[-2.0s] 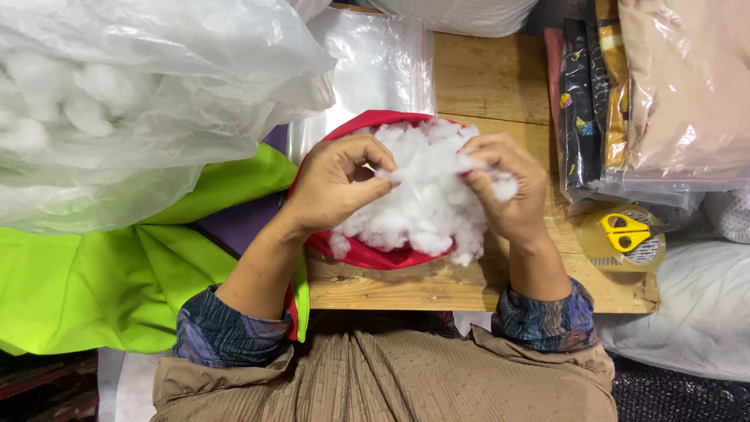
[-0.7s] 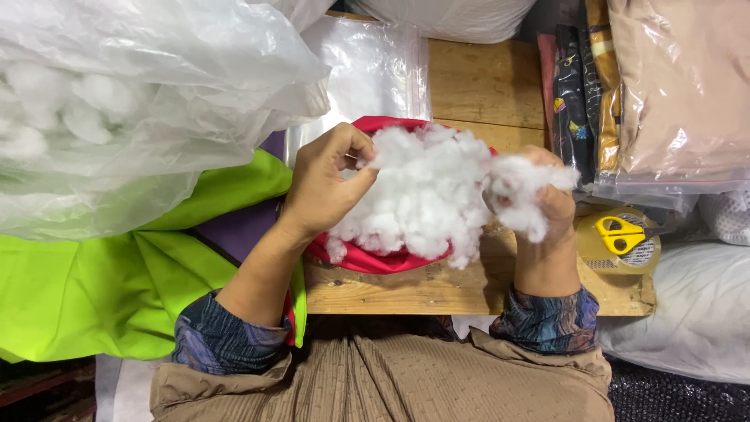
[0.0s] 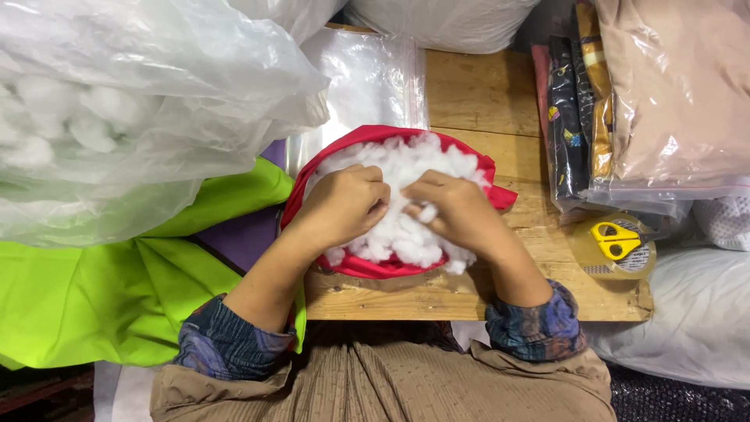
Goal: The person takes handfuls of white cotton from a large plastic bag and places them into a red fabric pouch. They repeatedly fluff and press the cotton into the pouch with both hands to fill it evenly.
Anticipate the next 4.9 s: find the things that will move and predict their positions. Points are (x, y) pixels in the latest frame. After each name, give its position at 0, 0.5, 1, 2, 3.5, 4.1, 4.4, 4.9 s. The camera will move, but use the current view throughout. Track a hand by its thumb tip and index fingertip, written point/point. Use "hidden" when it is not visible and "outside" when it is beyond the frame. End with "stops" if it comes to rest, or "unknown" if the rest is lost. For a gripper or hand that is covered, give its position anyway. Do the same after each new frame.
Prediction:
mound of white cotton stuffing: (398, 199) (406, 199) (410, 193) (410, 202) (418, 202) (414, 199) (413, 199) (421, 200)
left hand: (382, 204)/(376, 207) (421, 224)/(419, 165) (379, 196)/(384, 190) (433, 249)/(431, 204) (434, 229)/(431, 175) (405, 189)/(409, 180) (403, 183)/(402, 181) (404, 192)/(391, 200)
right hand: (407, 209)/(405, 201) (433, 197)/(431, 178) (380, 250)/(367, 241) (443, 187)/(431, 173) (453, 193)/(441, 159) (439, 197)/(437, 180) (446, 197)/(448, 169) (475, 178)/(473, 175)

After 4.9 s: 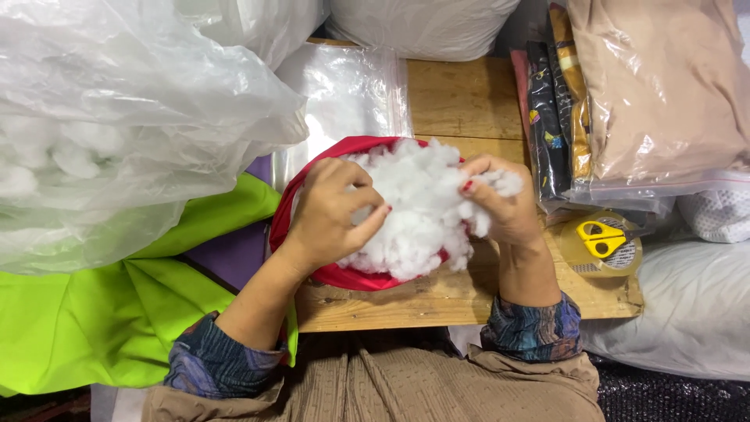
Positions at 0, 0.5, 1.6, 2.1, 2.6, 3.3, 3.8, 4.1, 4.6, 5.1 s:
mound of white cotton stuffing: (405, 207) (403, 207) (389, 211) (391, 210) (395, 211) (397, 209) (387, 209) (387, 206) (395, 209) (397, 208)
left hand: (388, 201)/(375, 209) (392, 225)/(376, 190) (367, 201)/(368, 196) (409, 230)/(405, 187) (387, 221)/(390, 201) (383, 203)/(386, 195) (398, 223)/(378, 189) (397, 213)/(394, 204) (373, 188)/(371, 189) (363, 187)/(375, 184)
right hand: (457, 184)/(456, 180) (435, 189)/(437, 181) (410, 210)/(398, 201) (414, 214)/(413, 195) (423, 213)/(421, 194) (459, 190)/(467, 178) (399, 206)/(405, 202) (399, 215)/(399, 196) (433, 191)/(435, 189) (436, 177)/(433, 173)

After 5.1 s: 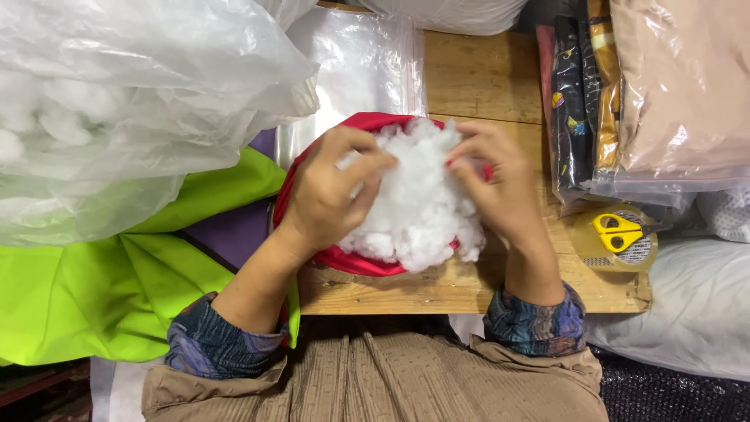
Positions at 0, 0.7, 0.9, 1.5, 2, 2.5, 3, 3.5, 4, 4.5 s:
mound of white cotton stuffing: (410, 193) (408, 191) (405, 190) (415, 191) (407, 193) (404, 194) (412, 194) (388, 188) (407, 191) (391, 190)
left hand: (375, 169)/(388, 167) (393, 233)/(378, 178) (395, 218)/(371, 174) (412, 216)/(410, 154) (397, 190)/(409, 157) (401, 189)/(408, 159) (370, 164)/(382, 160) (439, 256)/(440, 196) (396, 222)/(400, 176) (394, 217)/(396, 179)
right hand: (453, 161)/(450, 157) (467, 163)/(461, 156) (451, 160)/(449, 131) (477, 160)/(486, 151) (453, 186)/(469, 166) (411, 200)/(416, 174) (492, 160)/(486, 162) (412, 206)/(405, 176) (486, 227)/(470, 154) (437, 205)/(418, 178)

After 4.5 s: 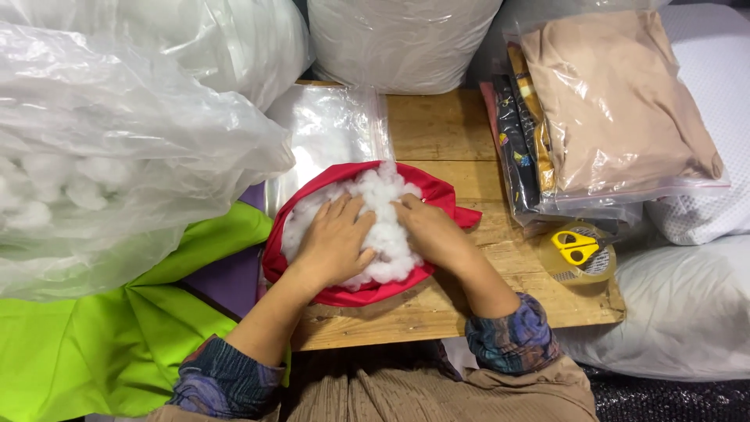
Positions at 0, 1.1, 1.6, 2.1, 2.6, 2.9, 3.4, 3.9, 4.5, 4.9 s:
mound of white cotton stuffing: (369, 229) (361, 228) (363, 214) (367, 216) (364, 223) stops
left hand: (373, 253)/(372, 218) (378, 272)/(370, 203) (361, 236)/(369, 194) (357, 222)/(363, 211) (366, 268)/(375, 198) (387, 269)/(377, 220) (376, 289)/(401, 263) (347, 279)/(351, 246) (199, 227)/(180, 206) (69, 201)/(39, 163)
right hand: (413, 239)/(393, 216) (391, 257)/(375, 206) (393, 210)/(387, 201) (399, 225)/(389, 200) (429, 237)/(422, 183) (398, 259)/(397, 216) (375, 273)/(398, 230) (359, 280)/(355, 243) (198, 235)/(159, 209) (129, 157)/(93, 146)

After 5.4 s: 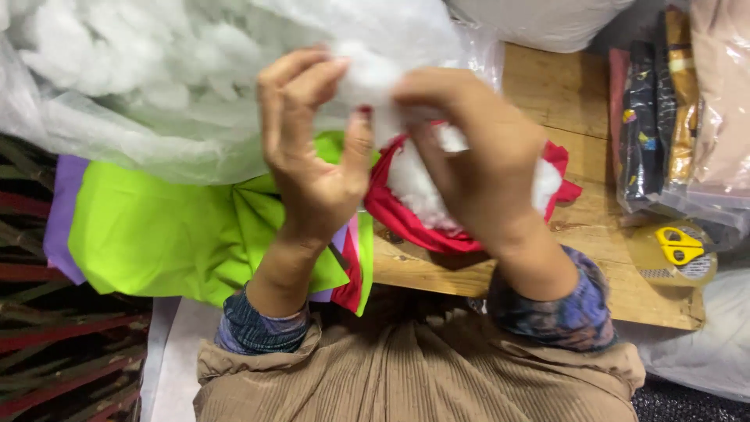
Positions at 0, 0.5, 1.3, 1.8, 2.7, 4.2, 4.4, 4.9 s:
mound of white cotton stuffing: (463, 176) (463, 176) (463, 176) (463, 176) (463, 176) (488, 179) (477, 177) (487, 178)
small handful of white cotton: (370, 75) (518, 131) (505, 157) (651, 133) (504, 162) (557, 177) (500, 187) (575, 161)
left hand: (358, 102)/(342, 65) (516, 152)/(521, 94) (490, 175)/(489, 156) (486, 165)/(484, 150) (491, 173)/(498, 143) (493, 167)/(485, 167) (489, 177)/(489, 181) (498, 185)/(513, 147)
right hand: (408, 106)/(403, 93) (530, 136)/(546, 120) (524, 157)/(529, 149) (673, 138)/(685, 127) (509, 166)/(520, 165) (545, 175)/(545, 169) (509, 188)/(507, 182) (572, 164)/(582, 165)

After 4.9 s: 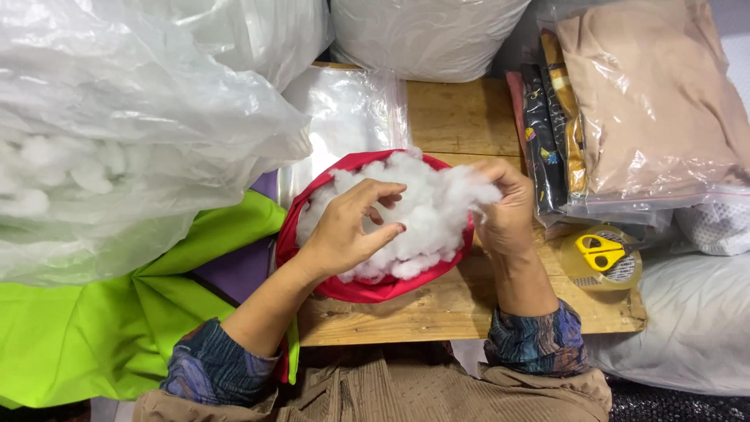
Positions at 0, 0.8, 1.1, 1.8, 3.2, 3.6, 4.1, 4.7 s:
left hand: (399, 226)/(404, 189) (369, 191)/(366, 189) (375, 232)/(368, 230) (412, 248)/(413, 207) (384, 261)/(374, 192) (388, 215)/(384, 178) (393, 212)/(385, 184) (405, 238)/(395, 200)
right hand: (465, 196)/(478, 193) (482, 186)/(490, 156) (390, 254)/(374, 198) (436, 181)/(421, 141) (388, 248)/(381, 190) (415, 207)/(409, 175) (445, 173)/(441, 169) (459, 169)/(464, 148)

